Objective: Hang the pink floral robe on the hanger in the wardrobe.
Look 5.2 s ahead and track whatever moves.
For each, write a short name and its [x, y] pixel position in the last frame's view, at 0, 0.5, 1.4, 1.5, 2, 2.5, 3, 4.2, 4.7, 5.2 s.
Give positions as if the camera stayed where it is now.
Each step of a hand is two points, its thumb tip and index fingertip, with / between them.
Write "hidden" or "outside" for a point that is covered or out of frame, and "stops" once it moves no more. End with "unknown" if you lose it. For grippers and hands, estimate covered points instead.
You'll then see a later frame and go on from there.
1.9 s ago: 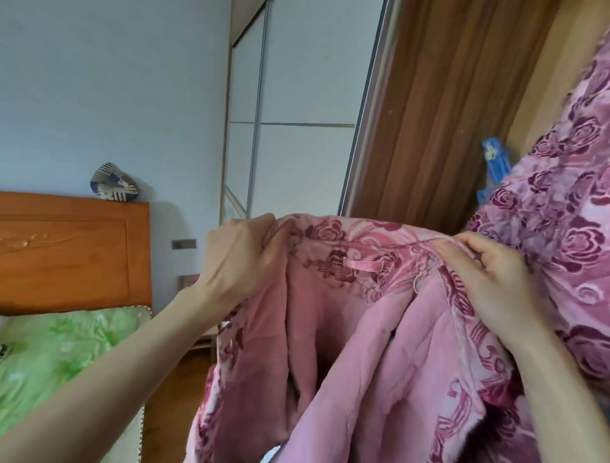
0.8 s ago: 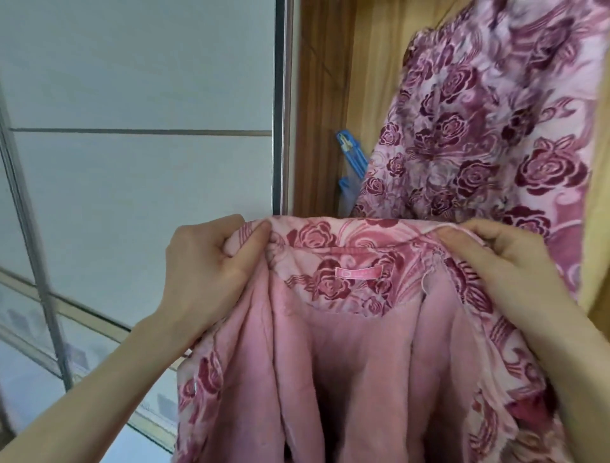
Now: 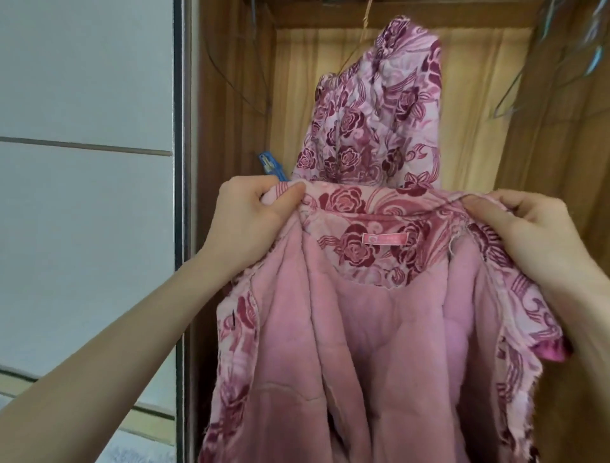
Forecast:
pink floral robe: [376, 329] [374, 299] [448, 261] [444, 250] [436, 245] [440, 240] [437, 283] [329, 448] [307, 455] outside
blue wire hanger: [539, 76] [539, 76] [539, 76] [539, 76] [542, 63] [527, 51] [529, 161] outside [582, 439] [415, 400]
left hand: [301, 186]/[271, 220] [304, 189]/[267, 209] [436, 97]/[391, 121] [446, 99]/[399, 122] [459, 106]/[417, 120] [473, 102]/[420, 120] [464, 125]/[407, 141] [348, 246]/[287, 257] [332, 244]/[275, 254] [367, 275]/[310, 285]
right hand: [465, 195]/[465, 216] [467, 201]/[470, 217] [561, 195]/[567, 201] [570, 161]/[580, 165] [549, 47]/[551, 62] [556, 46]/[547, 49] [557, 122]/[540, 151] [598, 304]/[585, 329] [513, 325]/[506, 345] [379, 319]/[385, 348]

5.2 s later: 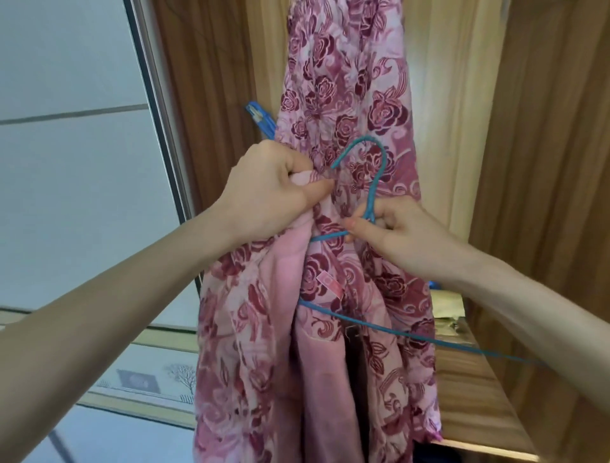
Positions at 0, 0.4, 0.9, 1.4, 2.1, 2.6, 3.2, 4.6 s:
pink floral robe: [295, 334] [282, 336] [257, 337] [271, 317] [293, 324] [315, 319] [342, 297] outside
blue wire hanger: [372, 272] [348, 282] [338, 284] [327, 247] [284, 241] [306, 264] [317, 220] [578, 153]
left hand: [328, 182]/[282, 199] [318, 216]/[279, 233] [302, 233]/[270, 249] [274, 185]/[262, 219] [238, 218]/[219, 244] [274, 247]/[256, 252] [295, 213]/[267, 225] [554, 165]/[504, 190]
right hand: [346, 220]/[353, 243] [324, 229]/[324, 246] [314, 231]/[315, 250] [292, 317]/[280, 272] [388, 263]/[390, 258] [414, 214]/[403, 204] [399, 205]/[391, 210] outside

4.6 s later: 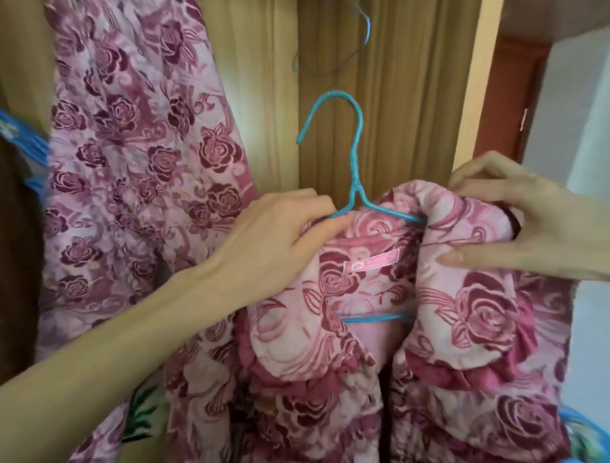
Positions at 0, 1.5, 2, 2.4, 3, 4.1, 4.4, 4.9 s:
pink floral robe: [405, 339] [441, 221] [387, 161] [357, 122] [332, 99] [319, 187] stops
blue wire hanger: [357, 215] [408, 48] outside outside outside outside outside hidden
left hand: [344, 217]/[314, 238] [401, 72]/[376, 83] [329, 37]/[319, 27] outside outside [286, 107]/[282, 73] [277, 221]/[283, 191] [351, 341]/[362, 304]
right hand: [444, 261]/[431, 220] [461, 55]/[480, 50] outside outside outside [300, 87]/[323, 36] [310, 211]/[345, 167] [421, 388]/[492, 361]

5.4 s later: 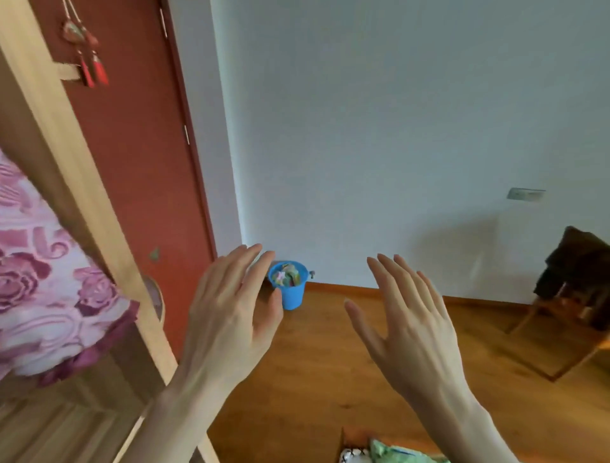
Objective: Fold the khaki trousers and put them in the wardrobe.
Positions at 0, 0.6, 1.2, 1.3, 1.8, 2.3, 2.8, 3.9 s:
left hand: [275, 288]/[267, 254] [384, 244]/[379, 228] [409, 191]/[413, 187] [414, 191]/[418, 187] [481, 210]/[490, 210] outside outside outside
right hand: [352, 301]/[375, 264] [436, 257]/[464, 239] [442, 207]/[468, 205] [448, 208]/[473, 206] [511, 230]/[540, 235] outside outside outside

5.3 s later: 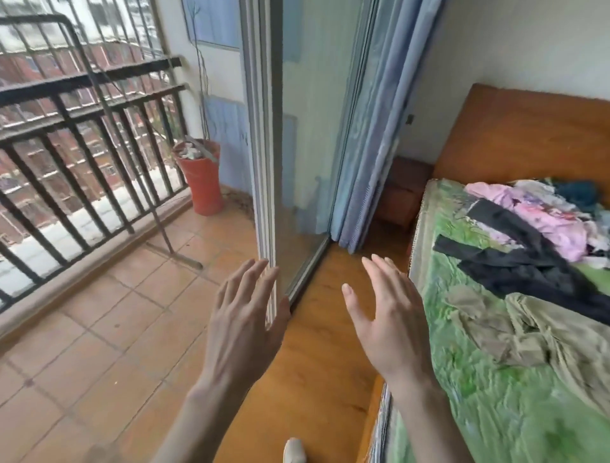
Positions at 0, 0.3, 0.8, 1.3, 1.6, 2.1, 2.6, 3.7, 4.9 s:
khaki trousers: [543, 339] [543, 339] [543, 339] [543, 339] [543, 339] [543, 339] [543, 339] [543, 339] outside
left hand: [283, 298]/[274, 269] [336, 243]/[333, 224] [413, 188]/[411, 180] [467, 178]/[469, 171] [505, 170]/[509, 168] [559, 187]/[569, 188] [602, 225]/outside outside outside
right hand: [350, 285]/[364, 260] [389, 244]/[406, 231] [459, 203]/[476, 199] [503, 198]/[523, 202] [535, 190]/[556, 198] [589, 205]/outside outside outside outside

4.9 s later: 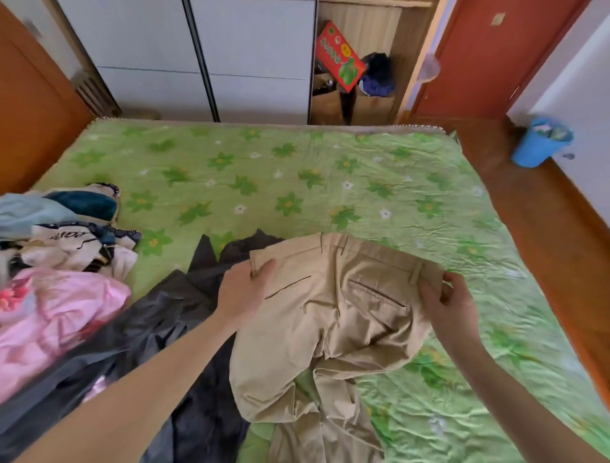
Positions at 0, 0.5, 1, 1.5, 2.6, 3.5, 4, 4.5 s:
khaki trousers: [329, 344] [455, 391] hidden hidden hidden hidden hidden outside
left hand: [273, 261]/[268, 281] [312, 224]/[282, 271] unknown
right hand: [420, 284]/[428, 280] outside unknown

